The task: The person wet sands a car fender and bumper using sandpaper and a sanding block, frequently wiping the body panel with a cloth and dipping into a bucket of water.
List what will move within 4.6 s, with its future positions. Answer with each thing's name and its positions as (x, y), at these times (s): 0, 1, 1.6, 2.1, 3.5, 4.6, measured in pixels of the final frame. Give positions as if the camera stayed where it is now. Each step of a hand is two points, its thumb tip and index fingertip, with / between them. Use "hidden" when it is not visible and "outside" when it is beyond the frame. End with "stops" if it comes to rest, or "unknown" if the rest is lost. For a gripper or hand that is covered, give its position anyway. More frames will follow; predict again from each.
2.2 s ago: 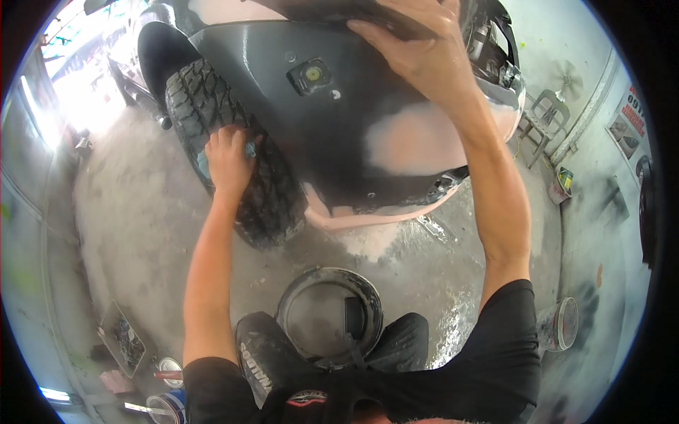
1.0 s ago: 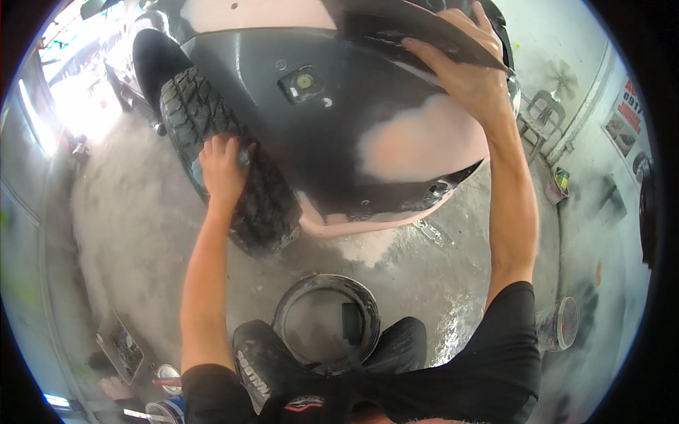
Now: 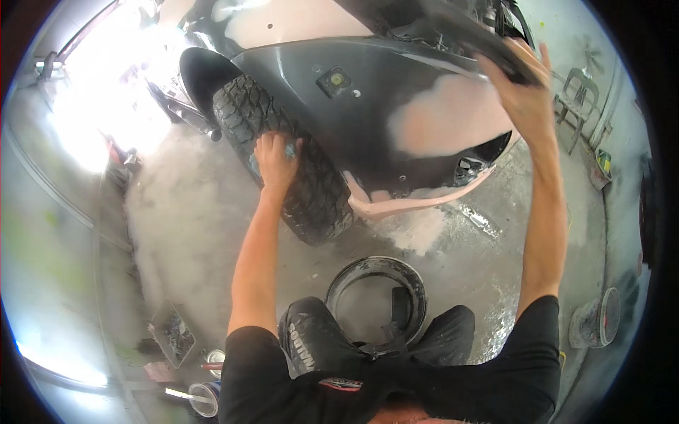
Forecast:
blue cloth: (275, 157) outside (243, 107) (265, 151) (273, 144) (273, 146)
flat metal backing plate: (472, 37) (389, 294) (498, 123) (411, 9) outside (413, 19)
yellow-backed sandpaper sheet: (472, 40) (391, 296) (497, 125) (412, 15) (418, 0) (410, 25)
left hand: (294, 141)/(282, 137) (333, 4)/outside (259, 100)/(241, 98) (287, 136)/(276, 128) stops
right hand: (475, 67)/(476, 50) (395, 304)/(398, 302) (477, 149)/(480, 132) (406, 37)/(401, 16) (420, 10)/outside (405, 36)/(408, 26)

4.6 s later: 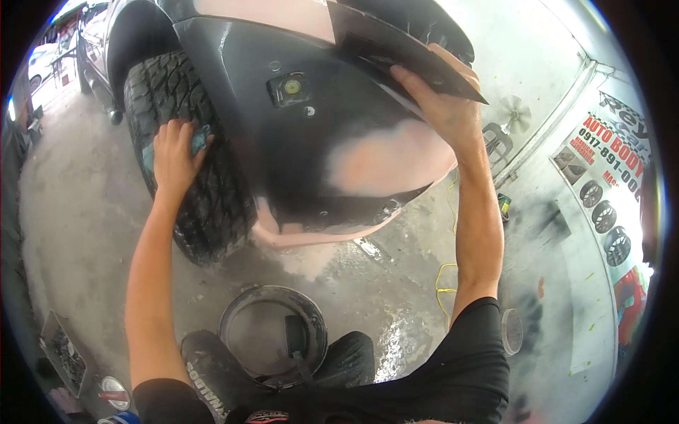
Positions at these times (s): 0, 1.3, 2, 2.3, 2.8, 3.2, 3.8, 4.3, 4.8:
blue cloth: (182, 146) (177, 148) (180, 148) (176, 144) (154, 112) (300, 16) (130, 103) (283, 298) (277, 300)
flat metal backing plate: (412, 55) (326, 25) (351, 33) (397, 49) (399, 275) (298, 323) (317, 316) (326, 298) (307, 305)
yellow-backed sandpaper sheet: (405, 59) (327, 28) (348, 35) (395, 54) (397, 277) (299, 327) (313, 321) (315, 299) (301, 304)
left hand: (204, 138)/(194, 125) (206, 139)/(193, 127) (205, 141)/(193, 128) (206, 138)/(194, 126) (175, 100)/(161, 97) (359, 29)/(355, 9) (151, 95)/(142, 87) (296, 290)/(292, 294) (296, 299)/(296, 299)
right hand: (394, 67)/(401, 59) (329, 39)/(337, 27) (342, 48)/(350, 36) (378, 64)/(392, 54) (394, 285)/(400, 273) (298, 336)/(299, 330) (312, 332)/(311, 320) (332, 303)/(313, 300) (329, 304)/(323, 307)

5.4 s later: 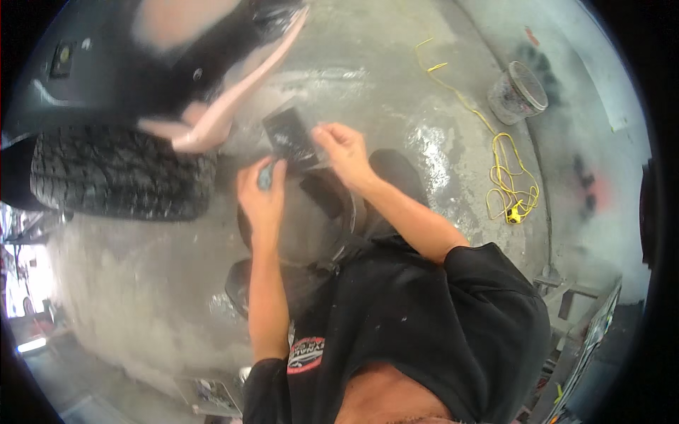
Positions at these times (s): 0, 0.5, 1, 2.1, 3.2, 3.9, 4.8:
blue cloth: (265, 176) (271, 181) (275, 175) (258, 211) (245, 226) (241, 275) (267, 214)
flat metal backing plate: (297, 136) (291, 151) (275, 140) (608, 275) hidden hidden hidden
yellow-backed sandpaper sheet: (290, 138) (286, 155) (273, 145) (263, 170) (227, 186) (238, 207) (284, 174)
left hand: (282, 166)/(268, 161) (285, 167)/(280, 172) (295, 160)/(270, 155) (246, 192)/(248, 184) (224, 211)/(228, 213) (248, 229)/(249, 232) (264, 188)/(263, 191)
right hand: (313, 132)/(308, 137) (309, 145)/(308, 150) (292, 144)/(293, 148) (603, 288)/(607, 285) (297, 241)/(297, 237) (318, 230)/(315, 222) (288, 158)/(280, 158)

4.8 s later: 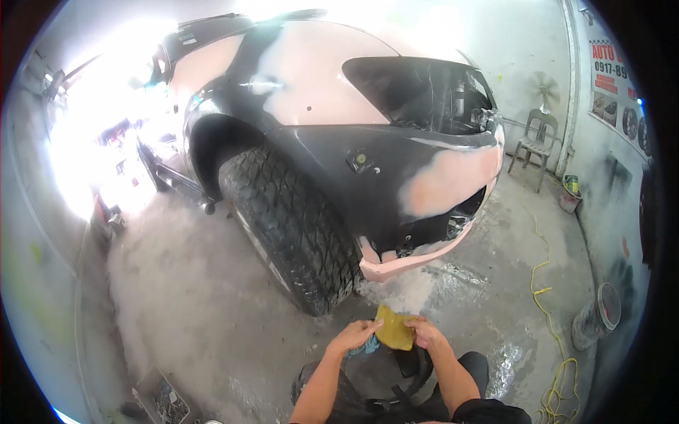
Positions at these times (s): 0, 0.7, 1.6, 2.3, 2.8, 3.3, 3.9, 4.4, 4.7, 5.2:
blue cloth: (365, 346) (271, 241) (261, 258) (308, 308) (341, 340) (348, 352) (369, 363) (354, 368) (348, 370) (369, 351)
yellow-backed sandpaper sheet: (395, 328) (264, 212) (287, 214) (318, 253) (344, 320) (353, 335) (382, 349) (396, 301) (406, 254) (419, 141)
long brown sanding block: hidden hidden hidden (367, 279) (363, 314) (359, 331) (389, 360) (410, 359) (422, 358) (438, 126)
left hand: (378, 327)/(372, 330) (255, 233)/(260, 236) (283, 232)/(276, 222) (303, 264)/(305, 264) (331, 319)/(340, 315) (339, 328)/(340, 308) (375, 342)/(359, 328) (365, 369)/(366, 359) (362, 379)/(362, 372) (364, 362)/(372, 349)
right hand: (404, 318)/(397, 316) (358, 168)/(355, 150) (289, 20)/(310, 20) (379, 302)/(386, 282) (367, 337)/(380, 310) (364, 355)/(374, 332) (376, 343)/(380, 336) (364, 369)/(369, 364) (395, 355)/(395, 344) (441, 148)/(416, 124)

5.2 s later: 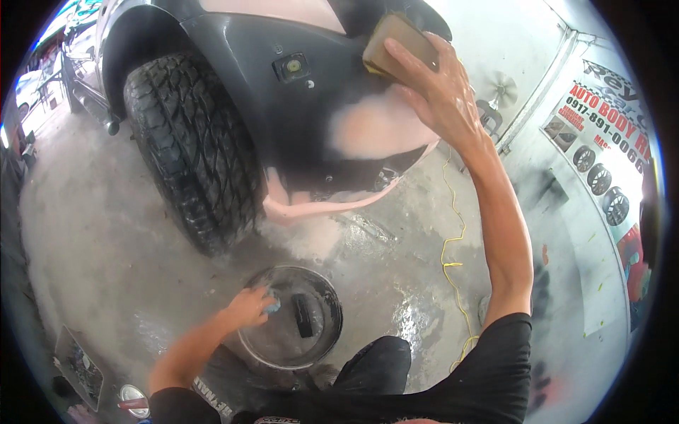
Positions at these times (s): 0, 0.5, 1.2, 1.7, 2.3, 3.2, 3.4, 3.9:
yellow-backed sandpaper sheet: (377, 67) (331, 33) (354, 43) (339, 36) (341, 38) (346, 40) (313, 32) (377, 42)
long brown sanding block: (408, 58) (365, 12) (391, 27) (381, 20) (409, 7) (392, 28) (365, 16) (415, 34)
right hand: (400, 85)/(383, 45) (357, 45)/(325, 8) (374, 50)/(353, 12) (367, 48)/(337, 19) (381, 19)/outside (371, 54)/(339, 23) (351, 43)/(316, 13) (401, 54)/(376, 26)

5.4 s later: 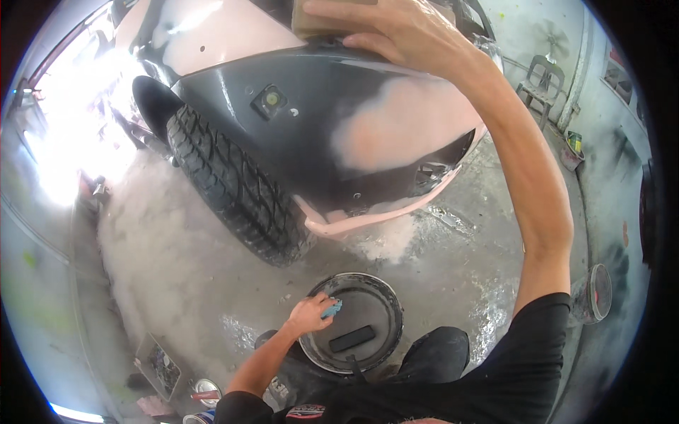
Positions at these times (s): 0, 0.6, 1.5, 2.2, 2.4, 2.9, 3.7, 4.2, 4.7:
blue cloth: (331, 310) (334, 310) (336, 311) (341, 311) (345, 310) stops
yellow-backed sandpaper sheet: (316, 38) (284, 54) (269, 62) (197, 73) (212, 67) (192, 70) (186, 78) (199, 70) (179, 77)
long brown sanding block: (366, 17) (327, 21) (311, 20) (227, 37) (233, 37) (208, 40) (194, 43) (211, 40) (195, 34)
left hand: (331, 317)/(337, 301) (334, 318)/(339, 302) (336, 318)/(340, 303) (342, 318)/(347, 302) stops
right hand: (347, 40)/(307, 10) (314, 42)/(265, 32) (308, 59)/(259, 51) (228, 58)/(194, 54) (233, 56)/(194, 59) (216, 59)/(179, 64) (206, 64)/(175, 66) (212, 57)/(182, 57) (193, 62)/(169, 65)

